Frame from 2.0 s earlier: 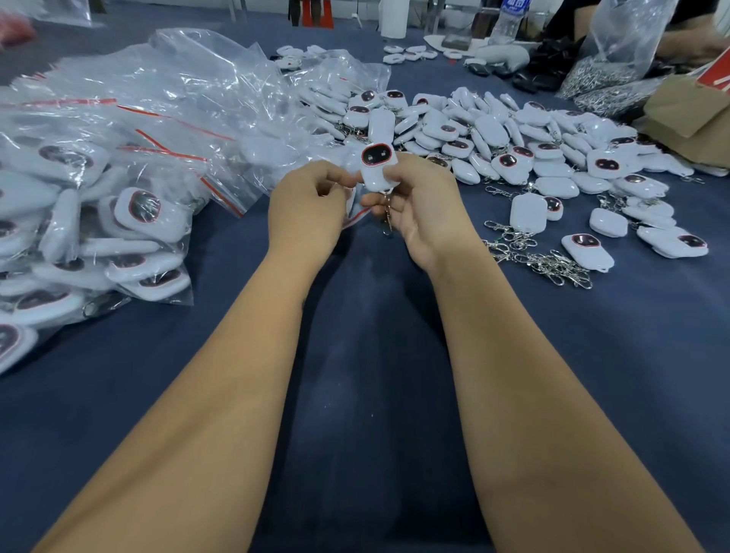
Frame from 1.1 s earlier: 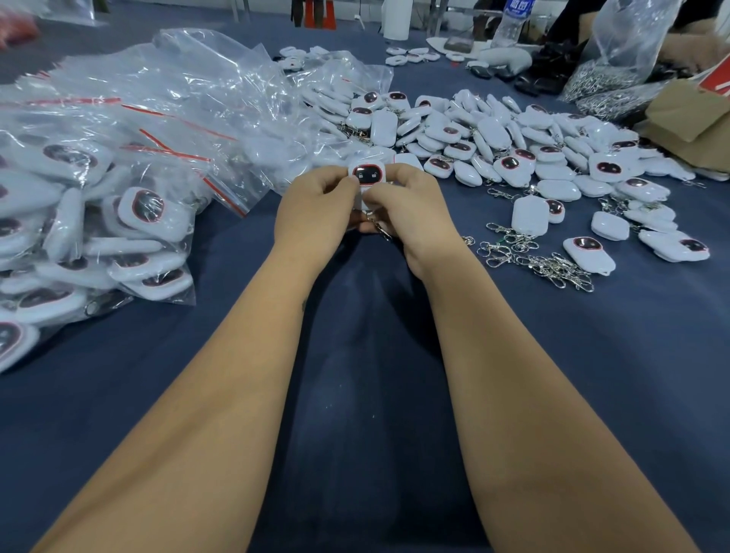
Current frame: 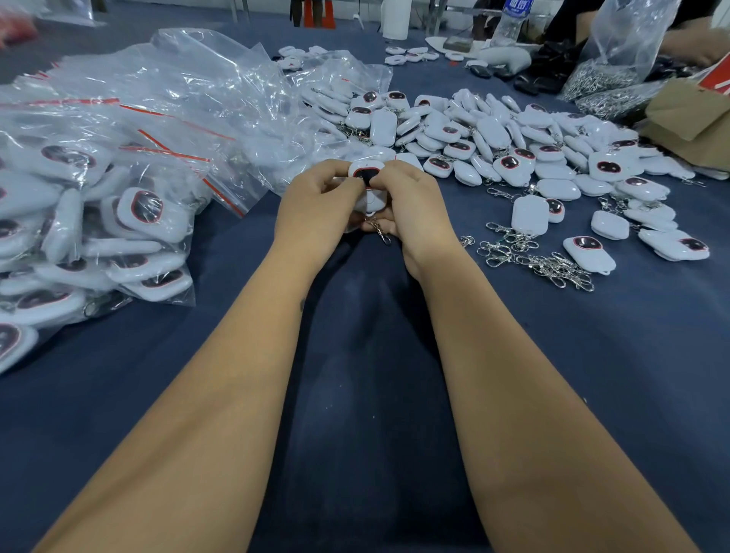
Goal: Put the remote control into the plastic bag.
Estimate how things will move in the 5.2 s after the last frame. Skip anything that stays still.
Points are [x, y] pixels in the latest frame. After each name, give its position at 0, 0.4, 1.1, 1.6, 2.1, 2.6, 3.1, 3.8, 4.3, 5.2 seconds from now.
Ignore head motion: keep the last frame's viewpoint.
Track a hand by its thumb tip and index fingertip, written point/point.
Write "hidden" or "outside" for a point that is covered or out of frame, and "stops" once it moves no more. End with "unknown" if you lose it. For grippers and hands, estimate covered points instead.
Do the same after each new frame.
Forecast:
clear zip bag with red seal: [331, 155] [331, 155] [350, 176] [344, 184] [348, 177] [350, 184] [350, 184] [349, 173] [316, 159] [316, 159]
white keychain remote: [367, 185] [367, 185] [417, 144] [363, 175] hidden hidden hidden hidden hidden hidden
white keychain remote: [530, 216] [530, 216] [530, 216] [530, 216] [530, 216] [530, 216] [521, 212] [395, 170] [375, 175] [366, 183]
left hand: [360, 183]/[372, 177] [360, 177]/[369, 171] [344, 180]/[354, 157] [330, 171]/[340, 161] [366, 184]/[369, 160] [335, 201]/[347, 201] [342, 191]/[353, 177] [339, 186]/[356, 173] [357, 185]/[374, 192] [359, 186]/[377, 189]
right hand: [367, 185]/[371, 186] [373, 194]/[363, 192] [412, 144]/[412, 152] [364, 173]/[367, 162] [372, 206]/[355, 210] [454, 198]/[478, 187] [448, 210]/[473, 198] [406, 174]/[401, 157] [377, 197]/[378, 166] [363, 194]/[362, 178]

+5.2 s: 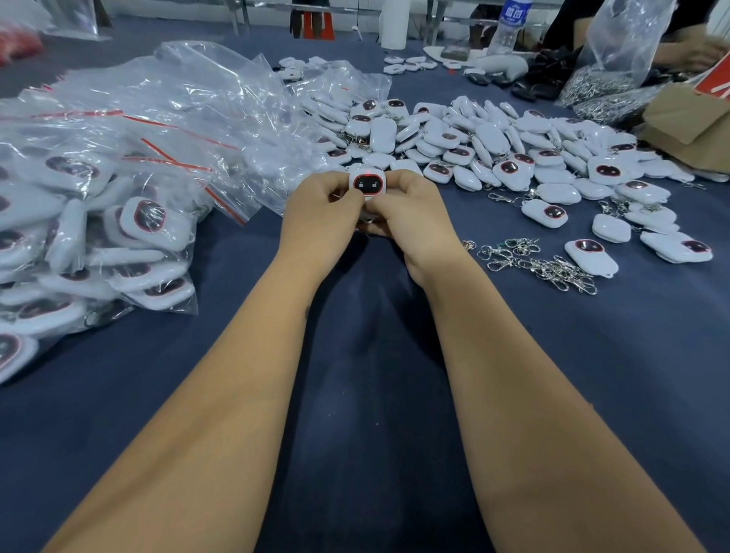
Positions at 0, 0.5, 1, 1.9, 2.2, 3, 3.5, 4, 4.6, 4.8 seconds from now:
clear zip bag with red seal: [317, 166] [317, 166] [317, 166] [350, 186] [352, 192] [361, 179] [380, 196] [359, 185] [342, 186] [254, 150]
white keychain remote: [367, 188] [367, 190] [365, 191] [398, 162] [399, 161] hidden hidden hidden hidden hidden
left hand: [360, 192]/[377, 195] [358, 191]/[357, 211] [359, 183]/[363, 201] [339, 186]/[338, 152] [348, 189]/[363, 204] [372, 170]/[379, 163] [363, 162]/[393, 160] [278, 189]/[278, 154] [327, 192]/[345, 181] [235, 167]/[247, 154]
right hand: [363, 200]/[363, 184] [370, 192]/[360, 182] [373, 193]/[363, 183] [390, 176]/[402, 157] [384, 172]/[404, 158] [371, 187]/[380, 178] [408, 208]/[394, 166] [426, 168]/[420, 151] [407, 187]/[402, 168] [382, 207]/[368, 175]

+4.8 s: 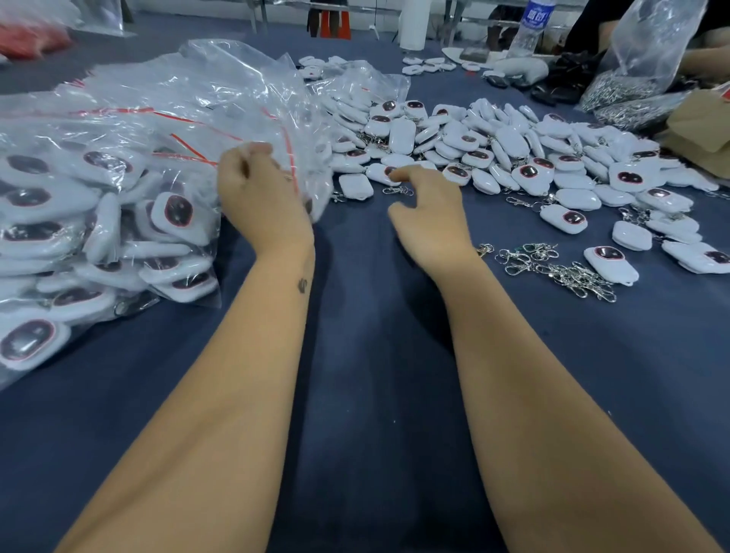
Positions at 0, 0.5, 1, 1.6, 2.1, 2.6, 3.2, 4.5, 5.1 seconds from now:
clear zip bag with red seal: [279, 148] [276, 117] [264, 118] [302, 102] [292, 180] [300, 183] [301, 186] stops
white keychain remote: hidden hidden hidden [415, 207] [424, 208] [411, 173] [504, 173] [550, 199] [550, 199]
white keychain remote: hidden hidden hidden hidden hidden hidden [452, 212] [400, 192] [391, 195]
left hand: [260, 165]/[273, 152] [276, 144]/[284, 132] [264, 160]/[280, 147] [273, 84]/[290, 108] [333, 202]/[331, 185] [343, 193]/[350, 173] [355, 215]/[365, 172] [368, 180]/[390, 177] [374, 184]/[394, 181]
right hand: [401, 208]/[388, 176] [317, 190]/[316, 149] [342, 183]/[344, 163] [408, 209]/[386, 186] [418, 210]/[410, 188] [425, 178]/[420, 165] [477, 186]/[513, 161] [383, 192]/[400, 178] [396, 201]/[382, 186]

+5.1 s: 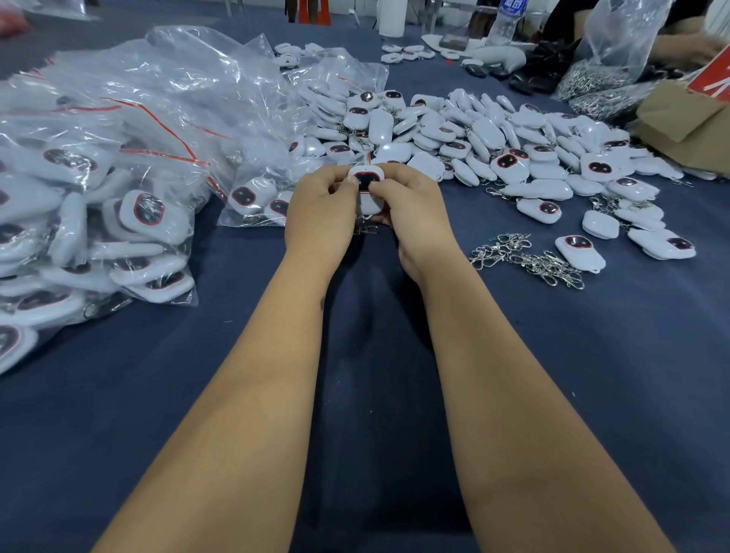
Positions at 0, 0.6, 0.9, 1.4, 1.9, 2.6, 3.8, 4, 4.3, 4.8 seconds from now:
clear zip bag with red seal: [279, 182] [279, 182] [279, 182] [279, 182] [279, 182] [293, 183] [297, 188] [298, 190] [278, 189] [279, 190]
white keychain remote: [367, 188] [370, 186] [369, 185] [364, 186] [370, 184] [425, 155] hidden hidden hidden hidden
white keychain remote: [389, 193] [389, 193] [389, 193] [389, 193] [389, 193] [389, 193] [389, 193] [394, 197] [386, 197] [393, 170]
left hand: [350, 177]/[370, 174] [362, 179]/[376, 178] [360, 176]/[373, 177] [353, 178]/[362, 179] [368, 176]/[373, 181] [343, 176]/[346, 166] [355, 180]/[364, 161] [359, 191]/[367, 179] [323, 189]/[309, 160] [337, 194]/[364, 181]
right hand: [373, 194]/[358, 179] [378, 191]/[364, 176] [375, 190]/[363, 174] [360, 201]/[356, 175] [363, 203]/[362, 175] [411, 169]/[426, 156] [393, 210]/[380, 180] [391, 199]/[377, 192] [391, 207]/[386, 175] [396, 175]/[398, 162]

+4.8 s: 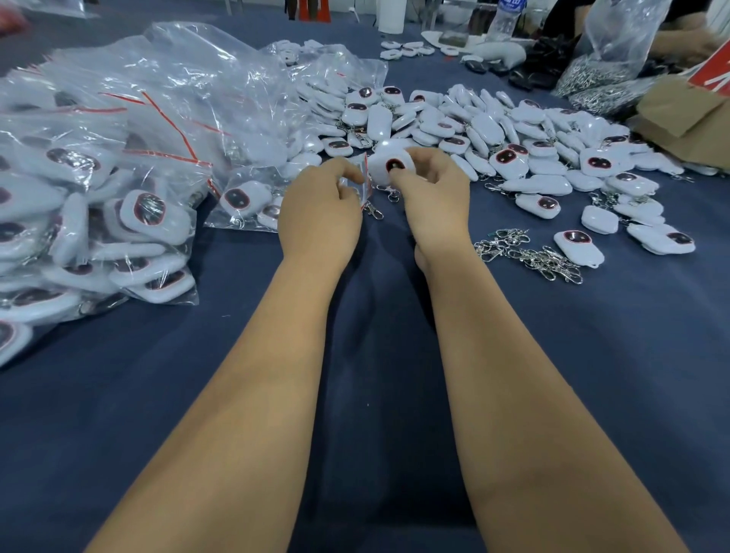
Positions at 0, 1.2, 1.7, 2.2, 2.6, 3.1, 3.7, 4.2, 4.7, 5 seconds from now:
white keychain remote: [390, 164] [372, 181] [369, 181] [370, 183] [370, 184] [368, 183] [397, 159] [373, 159] hidden hidden
left hand: [334, 189]/[362, 176] [365, 179]/[374, 181] [360, 173]/[371, 180] [363, 175]/[373, 176] [363, 175]/[369, 178] [359, 176]/[365, 187] [345, 182]/[332, 136] [342, 170]/[345, 164] [339, 144]/[341, 142] [344, 143]/[344, 143]
right hand: [394, 170]/[396, 157] [363, 195]/[370, 173] [371, 191]/[363, 176] [380, 184]/[365, 173] [380, 182]/[365, 173] [381, 200]/[364, 176] [398, 177]/[404, 158] [364, 175]/[378, 161] [350, 171]/[364, 201] [364, 193]/[362, 180]

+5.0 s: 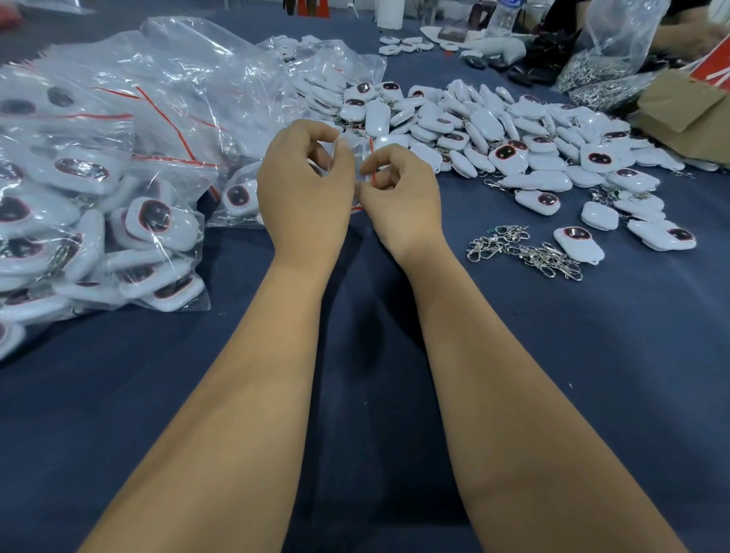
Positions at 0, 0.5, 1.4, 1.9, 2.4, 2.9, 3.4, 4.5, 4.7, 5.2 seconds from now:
white keychain remote: hidden hidden hidden [382, 214] [374, 203] [393, 164] [368, 152] [364, 179] stops
left hand: [341, 138]/[341, 138] [318, 153]/[320, 147] [309, 148]/[311, 138] [320, 157]/[322, 143] [334, 172]/[356, 158] [348, 186]/[371, 170] [340, 170]/[363, 159] [353, 169]/[359, 189] [357, 169]/[369, 187] [360, 169]/[365, 182]
right hand: [361, 189]/[359, 176] [398, 176]/[391, 158] [360, 138]/[374, 115] [385, 145]/[375, 142] [385, 193]/[390, 208] [375, 173]/[395, 160] [353, 176]/[355, 170] [364, 175]/[367, 174] [362, 178]/[357, 169] [362, 181]/[355, 166]

